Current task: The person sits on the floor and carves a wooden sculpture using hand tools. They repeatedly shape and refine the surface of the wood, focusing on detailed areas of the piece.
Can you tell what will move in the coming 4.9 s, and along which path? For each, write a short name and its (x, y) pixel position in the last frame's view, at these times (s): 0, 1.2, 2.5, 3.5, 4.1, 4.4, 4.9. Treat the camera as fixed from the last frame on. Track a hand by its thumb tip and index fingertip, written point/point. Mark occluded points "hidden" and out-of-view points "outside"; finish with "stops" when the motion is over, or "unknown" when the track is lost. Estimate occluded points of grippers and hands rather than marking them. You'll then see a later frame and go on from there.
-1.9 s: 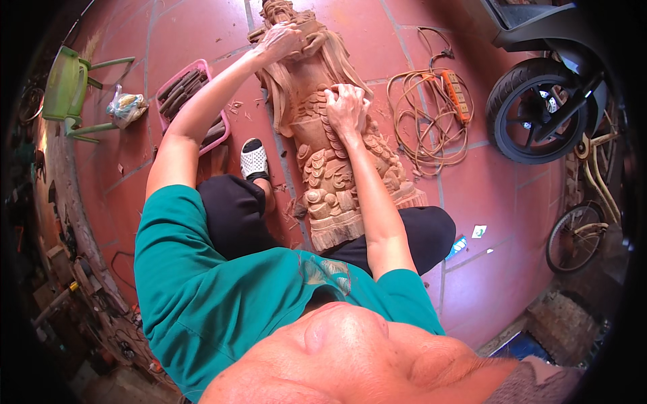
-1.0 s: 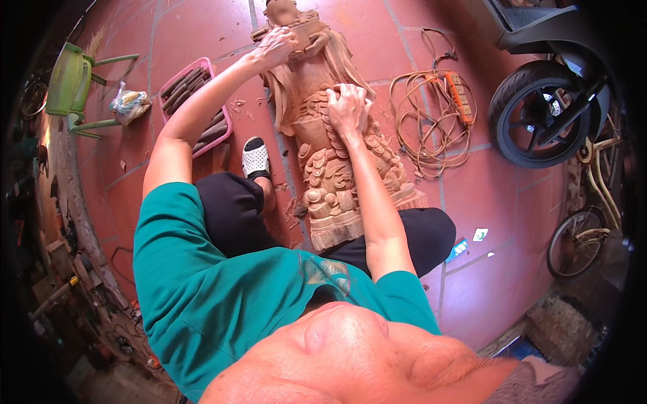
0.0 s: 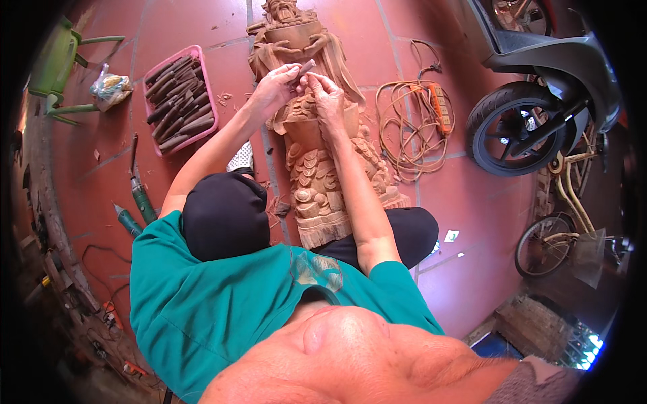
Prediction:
small flat scraper blade: (305, 69) (311, 54) (314, 53) (314, 55) (323, 56) (318, 59) (311, 63)
left hand: (295, 67)/(305, 67) (290, 95)/(290, 89) stops
right hand: (309, 77)/(306, 74) (308, 58)/(310, 56) (308, 54)/(312, 55) (311, 57)/(315, 58) (319, 57)/(321, 57) (320, 54)/(321, 55) (313, 63)/(313, 63)

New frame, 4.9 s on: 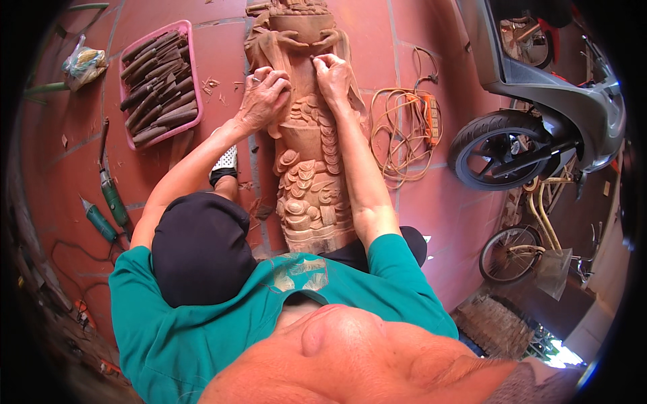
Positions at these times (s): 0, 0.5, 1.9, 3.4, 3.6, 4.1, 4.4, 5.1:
small flat scraper blade: (314, 59) (326, 50) (333, 41) (309, 49) (330, 35) (323, 37) (313, 42) (311, 39)
right hand: (316, 59)/(317, 58) (323, 49)/(323, 52) (327, 41)/(330, 41) (317, 45)/(316, 45) (331, 38)/(329, 36) (323, 38)/(322, 35) (313, 41)/(311, 41) (311, 40)/(313, 42)

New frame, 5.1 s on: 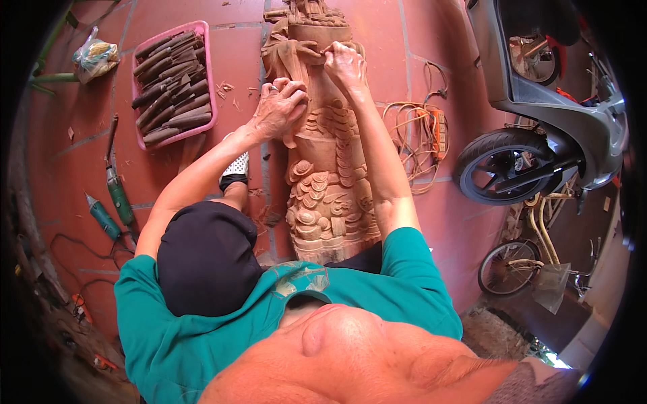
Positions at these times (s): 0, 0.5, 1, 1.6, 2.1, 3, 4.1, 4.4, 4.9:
small flat scraper blade: (327, 49) (319, 46) (317, 45) (325, 51) (310, 48) (338, 59) (295, 48) (303, 66) (301, 63)
left hand: (301, 106)/(306, 97) (300, 107)/(305, 98) (301, 106)/(306, 97) (301, 106)/(305, 97) (300, 107)/(305, 98) (301, 107)/(305, 98) (298, 110)/(303, 97) (296, 116)/(303, 101) (295, 122)/(301, 105)
right hand: (327, 51)/(328, 52) (320, 49)/(322, 49) (317, 47)/(320, 48) (324, 52)/(326, 52) (312, 50)/(312, 49) (333, 64)/(335, 61) (294, 52)/(299, 52) (300, 67)/(304, 66) (302, 74)/(306, 74)

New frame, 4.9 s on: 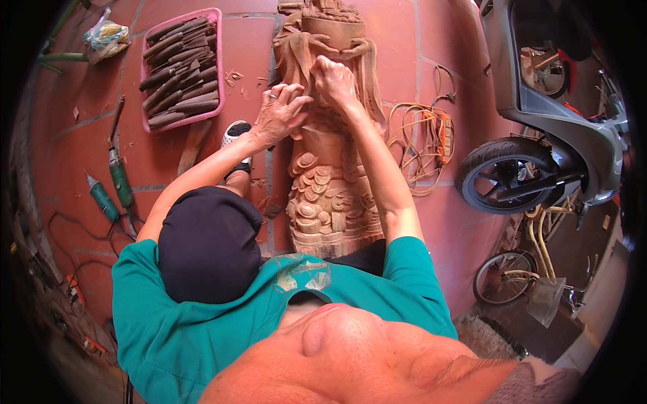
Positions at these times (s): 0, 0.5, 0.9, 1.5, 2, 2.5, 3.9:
small flat scraper blade: (313, 56) (312, 52) (321, 100) (326, 95) (319, 67) (323, 64) (328, 66)
right hand: (313, 67)/(317, 68) (310, 54)/(315, 55) (320, 89)/(321, 87) (329, 83)/(324, 82) (322, 72)/(321, 69) (327, 65)/(328, 62) (330, 67)/(330, 66)

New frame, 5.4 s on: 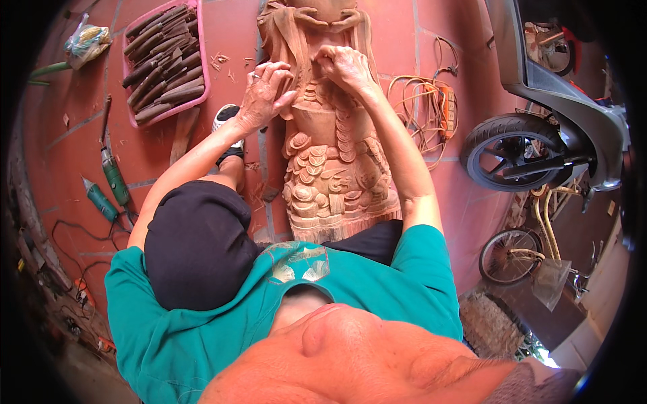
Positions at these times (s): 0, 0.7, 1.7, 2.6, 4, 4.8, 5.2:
small flat scraper blade: (315, 59) (297, 65) hidden hidden hidden hidden hidden
left hand: (292, 92)/(289, 74) (294, 66)/(295, 63) (307, 60)/(317, 57) (300, 70)/(300, 69) (298, 71)/(302, 70) (305, 71)/(309, 71) (311, 70)/(315, 68)
right hand: (320, 58)/(319, 58) (298, 69)/(305, 61) (351, 75)/(350, 73) (352, 81)/(351, 78) stops

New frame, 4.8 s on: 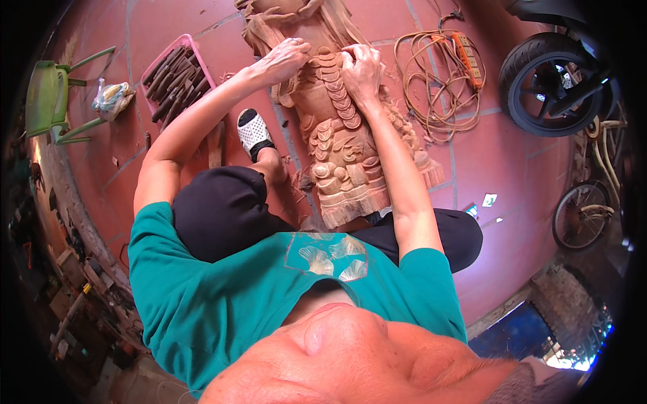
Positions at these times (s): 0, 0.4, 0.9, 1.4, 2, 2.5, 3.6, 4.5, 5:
left hand: (300, 61)/(304, 60) (305, 58)/(309, 55) (309, 52)/(314, 50) (309, 53)/(314, 50) (306, 54)/(312, 51) (308, 56)/(311, 53) (306, 43)/(310, 41) (301, 52)/(308, 49) (303, 50)/(308, 47)

